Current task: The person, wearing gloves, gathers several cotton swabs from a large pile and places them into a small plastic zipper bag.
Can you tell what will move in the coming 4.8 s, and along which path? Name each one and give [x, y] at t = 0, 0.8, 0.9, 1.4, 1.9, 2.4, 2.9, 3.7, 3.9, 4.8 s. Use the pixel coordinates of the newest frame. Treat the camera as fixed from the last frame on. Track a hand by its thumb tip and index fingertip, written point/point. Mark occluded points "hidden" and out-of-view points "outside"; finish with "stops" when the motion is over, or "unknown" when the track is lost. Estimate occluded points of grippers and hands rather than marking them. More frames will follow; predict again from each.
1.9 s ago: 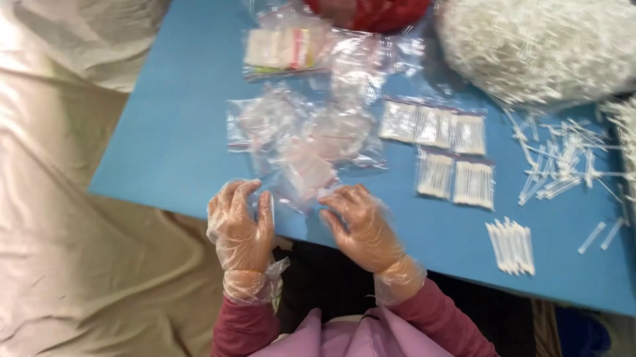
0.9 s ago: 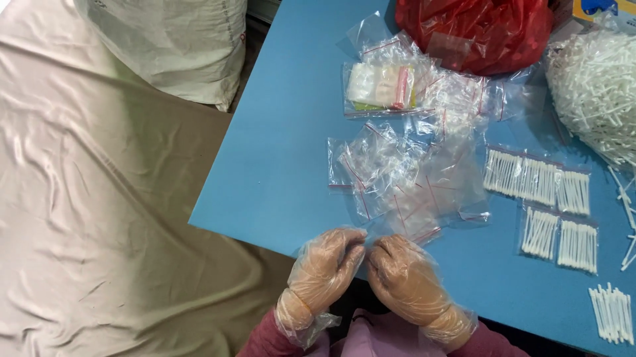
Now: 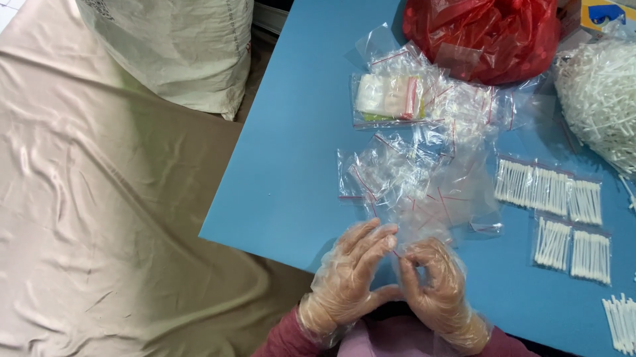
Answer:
small clear zipper bag: [396, 250] [424, 280] [425, 284] [444, 290] [454, 293] [466, 309] [518, 334] outside outside outside
left hand: [404, 289]/[395, 240] [429, 280]/[438, 253] [433, 293]/[446, 259] [475, 314]/[462, 268] [450, 288]/[466, 279] [477, 325]/[497, 278] [532, 348]/[562, 331] outside outside outside
right hand: [402, 261]/[406, 258] [429, 307]/[441, 280] [421, 311]/[433, 287] [429, 316]/[446, 294] [461, 313]/[466, 313] [461, 326]/[473, 331] [509, 325]/[510, 334] outside outside outside

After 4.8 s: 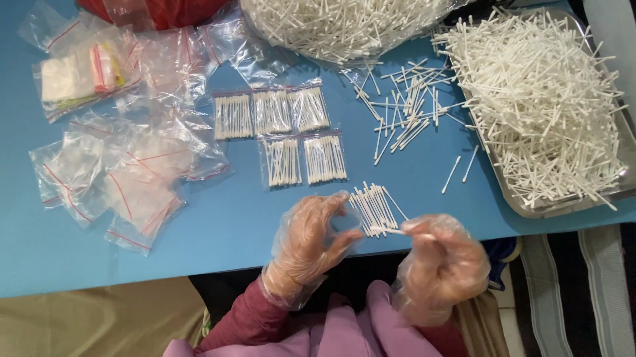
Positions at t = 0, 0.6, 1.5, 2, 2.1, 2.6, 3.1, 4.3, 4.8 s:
small clear zipper bag: [344, 222] [331, 218] [337, 216] stops
white cotton swab: hidden hidden hidden hidden hidden [374, 197] [363, 218] hidden hidden
left hand: [364, 233]/[345, 194] [351, 227]/[332, 190] [355, 229]/[338, 195] [351, 227]/[340, 198] [350, 228]/[339, 198] [350, 228]/[340, 200] [353, 230]/[340, 200] stops
right hand: [419, 236]/[439, 228] [375, 193]/[385, 190] [401, 212]/[426, 195] [371, 195]/[373, 184] [369, 195]/[377, 189] [370, 192]/[377, 192] [368, 214]/[382, 207] [401, 196]/[419, 186] [389, 193]/[388, 193]

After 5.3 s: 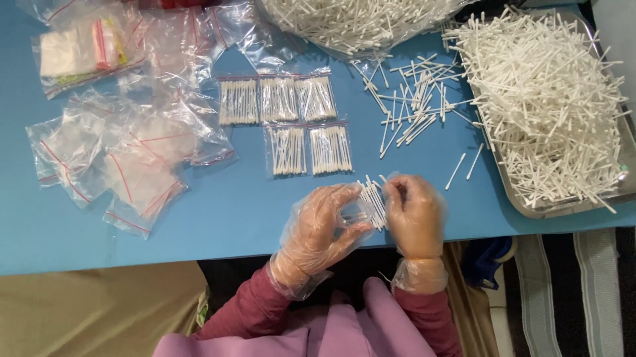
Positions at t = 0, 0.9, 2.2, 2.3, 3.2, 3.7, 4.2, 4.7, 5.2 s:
small clear zipper bag: [354, 210] [357, 215] [358, 223] [359, 224] [332, 224] [339, 226] [325, 216] [333, 215] [347, 220]
white cotton swab: hidden hidden hidden hidden [399, 189] [356, 220] hidden hidden hidden
white cotton swab: hidden hidden hidden hidden hidden hidden hidden [386, 187] [408, 228]
left hand: [372, 221]/[357, 187] [374, 229]/[361, 192] [370, 233]/[368, 194] [373, 235]/[367, 196] [349, 235]/[339, 202] [358, 237]/[354, 202] [340, 224]/[328, 188] [348, 227]/[336, 191] [362, 229]/[353, 194]
right hand: [387, 186]/[391, 187] [378, 224]/[379, 212] [361, 226]/[366, 222] [367, 232]/[372, 223] [397, 195]/[405, 187] [347, 236]/[356, 229] [369, 199]/[378, 189] [387, 193]/[390, 188] [422, 238]/[433, 222]

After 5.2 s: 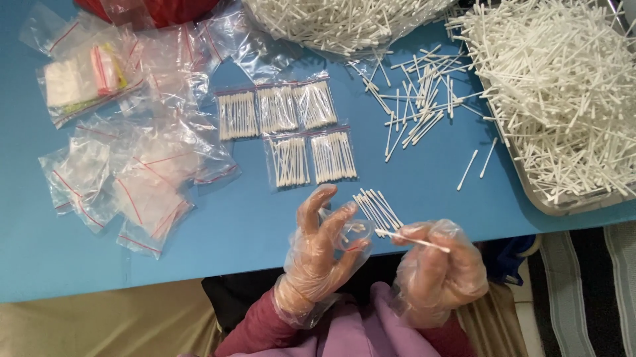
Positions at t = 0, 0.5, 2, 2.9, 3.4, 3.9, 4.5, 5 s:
small clear zipper bag: [352, 233] [350, 233] [347, 234] [339, 225] [354, 229] [331, 218] [339, 221] [346, 231]
white cotton swab: hidden hidden hidden [385, 202] [371, 231] hidden hidden hidden
left hand: [368, 240]/[354, 206] [366, 247]/[353, 208] [364, 248]/[357, 209] [356, 232]/[338, 199] [372, 239]/[361, 201] [349, 222]/[330, 191] [356, 227]/[339, 195] [363, 239]/[348, 204]
right hand: [429, 249]/[439, 233] [350, 248]/[367, 227] [353, 245]/[357, 235] [386, 206]/[390, 201] [372, 232]/[383, 228] [373, 201]/[388, 197] [406, 200]/[424, 178] [372, 234]/[377, 223]

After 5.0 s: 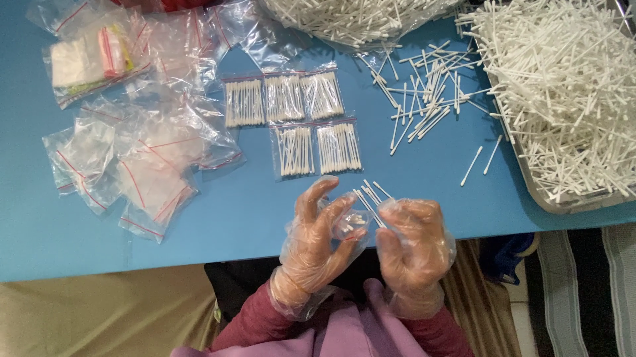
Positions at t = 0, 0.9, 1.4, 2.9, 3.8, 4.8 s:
small clear zipper bag: [350, 223] [337, 217] [344, 220] [337, 217] [325, 216] [328, 219]
white cotton swab: [386, 193] [385, 187] [410, 227] hidden hidden hidden
left hand: [366, 232]/[353, 195] [353, 223]/[338, 190] [360, 228]/[345, 194] [353, 223]/[337, 191] [342, 220]/[324, 190] [346, 224]/[328, 192]
right hand: [376, 226]/[382, 215] [391, 189]/[393, 191] [427, 229]/[449, 222] [400, 229]/[420, 222] [374, 195]/[380, 197] [379, 195]/[377, 195]

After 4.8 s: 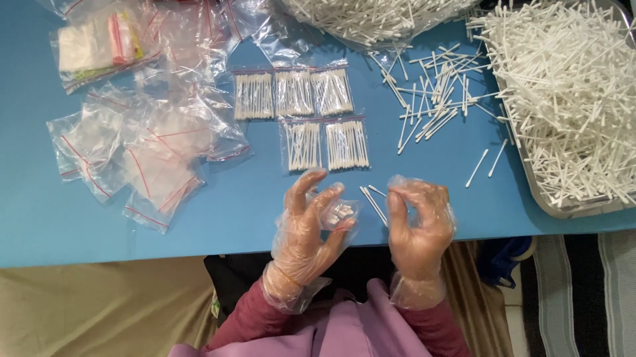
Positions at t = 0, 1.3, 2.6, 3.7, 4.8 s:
small clear zipper bag: [339, 213] [345, 216] [352, 224] [342, 215] [381, 190]
white cotton swab: [377, 205] [377, 205] [371, 226] hidden hidden
white cotton swab: [374, 206] [374, 206] [374, 206] [417, 213] hidden
left hand: [356, 219]/[340, 186] [360, 223]/[347, 190] [366, 232]/[356, 196] [357, 223]/[344, 189] [386, 230]/[370, 176]
right hand: [390, 191]/[388, 192] [385, 214]/[384, 207] [378, 227]/[392, 224] [436, 214]/[460, 215] [375, 202]/[392, 174]

